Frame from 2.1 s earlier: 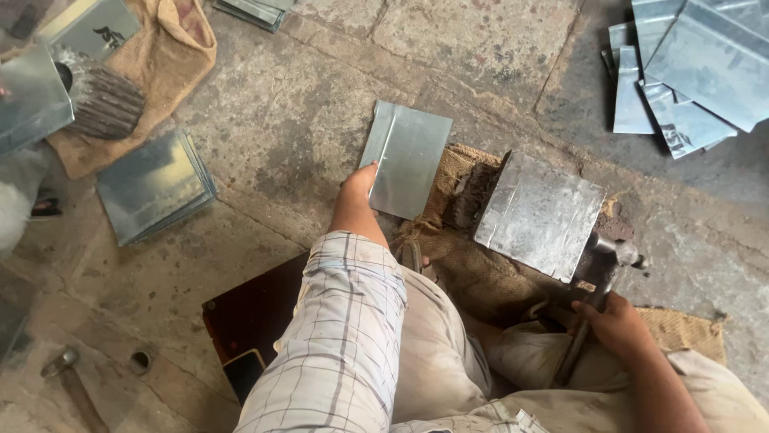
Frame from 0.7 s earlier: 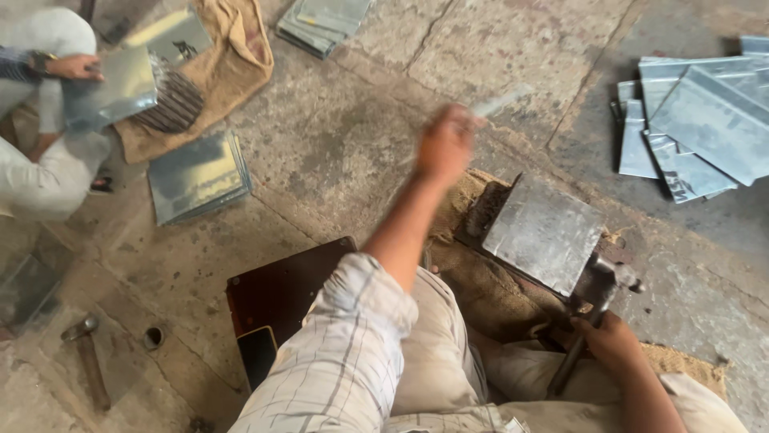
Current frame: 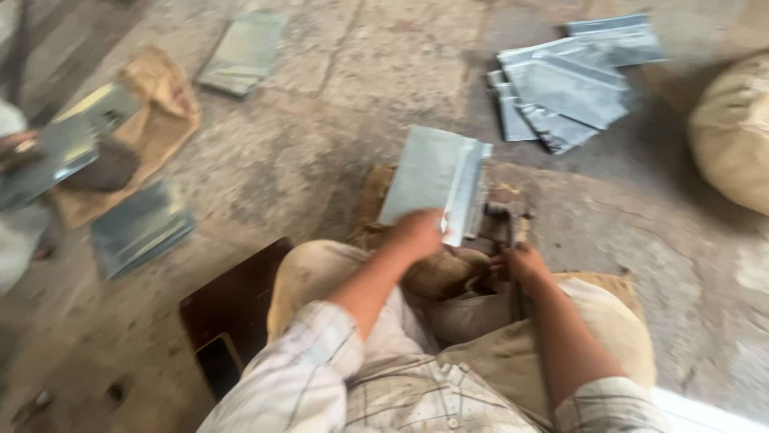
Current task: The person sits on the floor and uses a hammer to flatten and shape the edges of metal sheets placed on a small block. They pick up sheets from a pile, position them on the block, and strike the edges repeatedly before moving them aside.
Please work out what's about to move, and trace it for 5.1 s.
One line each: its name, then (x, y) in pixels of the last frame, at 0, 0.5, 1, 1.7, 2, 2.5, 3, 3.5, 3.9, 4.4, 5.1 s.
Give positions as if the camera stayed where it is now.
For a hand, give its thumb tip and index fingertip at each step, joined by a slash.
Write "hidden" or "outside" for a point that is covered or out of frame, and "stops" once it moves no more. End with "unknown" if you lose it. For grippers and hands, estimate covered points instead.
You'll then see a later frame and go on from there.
plain galvanized metal sheet: (434, 184) (438, 190) (415, 165) (416, 164) (415, 164) (423, 170) (420, 170) (424, 173) (422, 180) (422, 182) (423, 193)
hammer with dark handle: (513, 255) (516, 263) (695, 264) (632, 212) (533, 275) (698, 268) (605, 188) (489, 247) (694, 241) (614, 181) (601, 172)
left hand: (447, 230)/(440, 212) (415, 190)/(393, 189) (395, 170)/(371, 171) (393, 167)/(373, 170) (392, 169)/(374, 176) (397, 169)/(374, 172) (398, 170)/(376, 168) (399, 172)/(376, 164) (398, 175)/(376, 167) (397, 173)/(379, 174) (403, 172)/(377, 168)
right hand: (502, 245)/(500, 250) (503, 254)/(506, 256) (639, 257)/(643, 249) (600, 229)/(593, 231) (513, 266)/(512, 264) (669, 275)/(645, 272) (573, 235)/(578, 217) (491, 247)/(491, 260) (688, 268)/(652, 244) (582, 217)/(598, 212) (571, 203)/(571, 214)

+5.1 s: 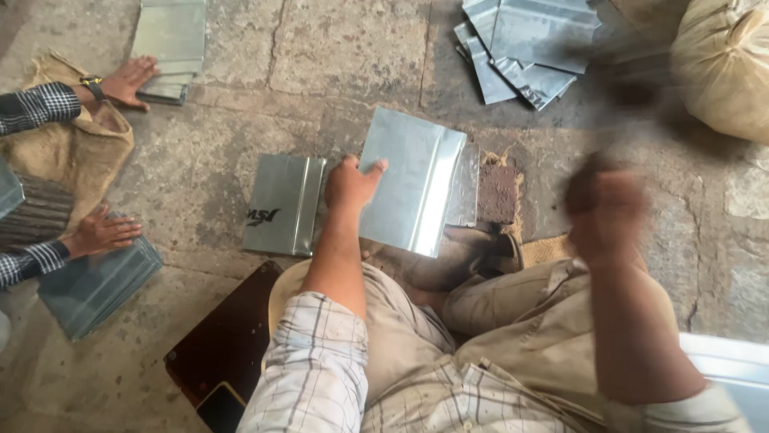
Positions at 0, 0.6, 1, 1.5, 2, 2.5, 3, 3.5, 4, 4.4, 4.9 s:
plain galvanized metal sheet: (411, 182) (407, 186) (404, 190) (403, 197) (399, 199) (400, 199) (399, 200) (397, 162) (411, 182) (408, 187) (388, 161)
hammer with dark handle: (610, 142) (513, 190) (700, 262) (733, 189) (488, 193) (527, 199) (486, 189) (513, 224) (512, 219) (518, 195) (735, 253)
left hand: (386, 163)/(355, 161) (385, 165)/(357, 161) (387, 166)/(354, 162) (384, 168)/(363, 173) (386, 168)/(360, 171) (384, 170)/(358, 174) (378, 170)/(356, 178) (361, 146)/(360, 156) (358, 186)/(368, 166) (376, 176)/(359, 186) (366, 161)/(343, 168)
right hand: (581, 181)/(579, 190) (519, 209)/(516, 224) (641, 230)/(605, 217) (707, 191)/(660, 193) (503, 204)/(498, 227) (518, 198)/(513, 199) (495, 190)/(495, 210) (517, 209)/(505, 226) (515, 205)/(502, 223) (515, 200)/(508, 212) (643, 247)/(633, 241)

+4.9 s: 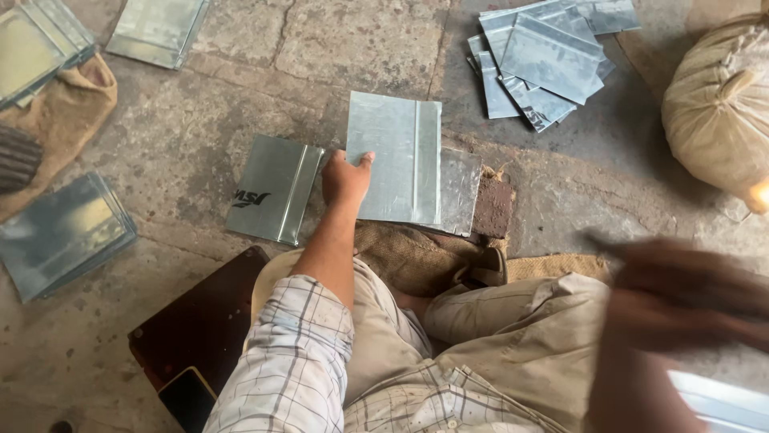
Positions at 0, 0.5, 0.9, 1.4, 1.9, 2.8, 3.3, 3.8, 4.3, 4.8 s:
plain galvanized metal sheet: (393, 158) (394, 156) (397, 155) (405, 158) (407, 161) (409, 163) (412, 167) (412, 169) stops
hammer with dark handle: (721, 289) (593, 226) (478, 234) (598, 260) (739, 261) (481, 230) (681, 278) (718, 230) (540, 186) (486, 221)
left hand: (372, 154)/(346, 157) (372, 154)/(349, 158) (373, 154)/(354, 157) (379, 154)/(352, 152) (382, 156)/(356, 152) (385, 157)/(357, 152) (387, 160)/(359, 152) stops
right hand: (637, 273)/(627, 266) (549, 252)/(548, 252) (484, 256)/(491, 259) (532, 250)/(532, 244) (661, 252)/(653, 251) (496, 241)/(503, 242) (592, 242)/(602, 234) (658, 236)/(644, 226) (537, 213)/(539, 222) (491, 233)/(498, 241)

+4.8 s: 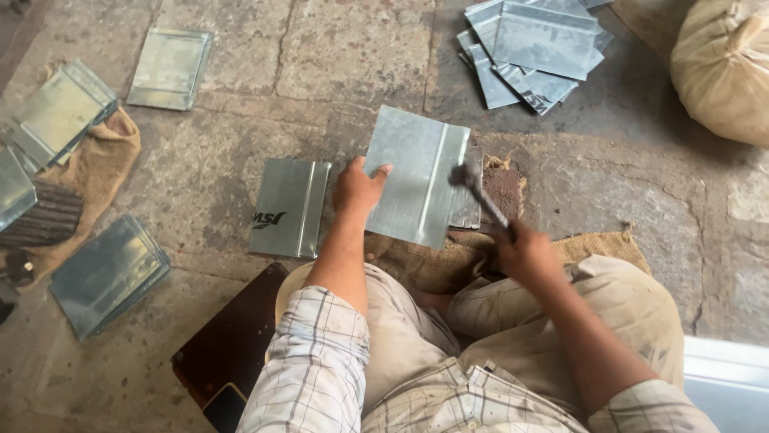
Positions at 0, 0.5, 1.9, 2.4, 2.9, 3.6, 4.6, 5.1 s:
plain galvanized metal sheet: (415, 177) (413, 180) (411, 186) (412, 191) (406, 194) (404, 199) stops
hammer with dark handle: (494, 213) (614, 239) (498, 212) (701, 252) (713, 132) (692, 147) (496, 191) (544, 169)
left hand: (390, 168)/(362, 158) (390, 170)/(359, 160) (390, 176)/(358, 162) (390, 182)/(360, 166) (388, 187)/(360, 170) (386, 191)/(357, 175) (386, 195)/(353, 177) (385, 197)/(352, 180)
right hand: (501, 225)/(509, 232) (547, 223)/(544, 223) (499, 213)/(509, 216) (583, 218)/(580, 209) (636, 175)/(623, 176) (611, 180)/(611, 175) (501, 200)/(511, 200) (533, 179)/(532, 180)

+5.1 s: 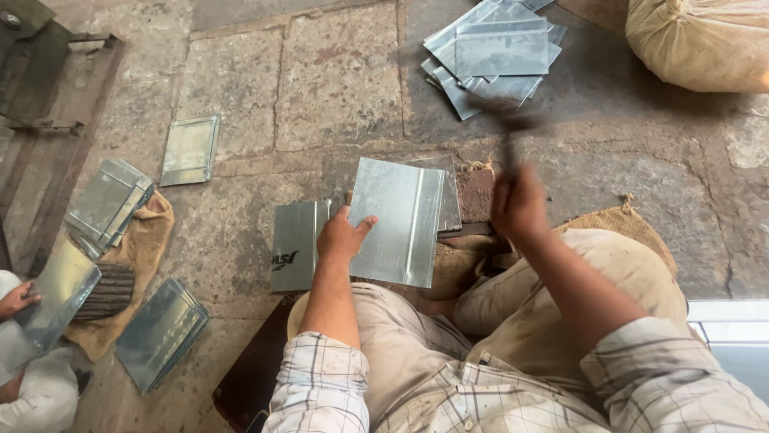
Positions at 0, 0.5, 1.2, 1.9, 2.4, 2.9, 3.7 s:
plain galvanized metal sheet: (395, 223) (394, 221) (395, 208) (403, 186) (419, 215) (433, 224) (435, 219)
hammer with dark handle: (509, 162) (474, 192) (478, 195) (501, 217) (525, 185) (674, 87) (461, 171)
left hand: (377, 219)/(347, 210) (375, 215)/(345, 208) (370, 203)/(357, 209) (359, 192)/(363, 188) (387, 211)/(387, 219) (402, 228)/(401, 242) (404, 224)/(401, 235)
right hand: (501, 173)/(502, 174) (483, 214)/(492, 208) (487, 220)/(496, 214) (497, 207)/(492, 212) (519, 191)/(520, 195) (745, 109)/(759, 55) (483, 175)/(484, 173)

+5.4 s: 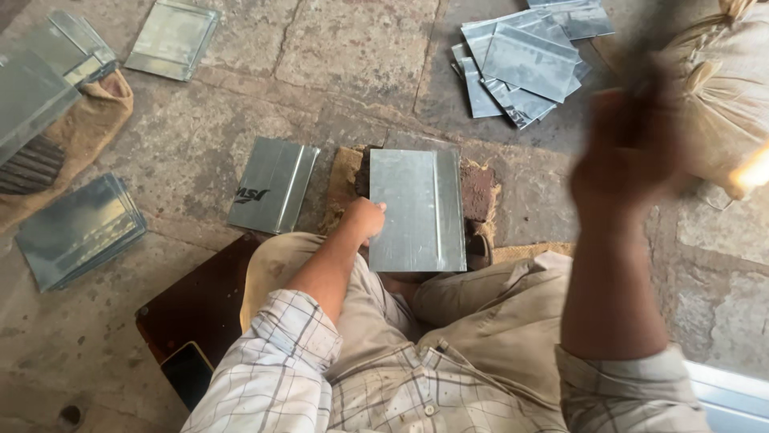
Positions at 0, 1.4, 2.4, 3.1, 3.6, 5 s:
plain galvanized metal sheet: (416, 210) (413, 210) (409, 197) (405, 189) (401, 183) (399, 173)
hammer with dark handle: (649, 66) (703, 88) (503, 196) (464, 205) (667, 183) (668, 211)
left hand: (385, 203)/(376, 219) (383, 201)/(373, 216) (373, 184)/(366, 195) (365, 175)/(359, 188) (361, 168)/(360, 184) (355, 161)/(360, 179)
right hand: (619, 106)/(605, 117) (646, 147)/(649, 122) (506, 207)/(503, 210) (485, 218)/(485, 211) (573, 184)/(570, 185) (589, 214)/(573, 217)

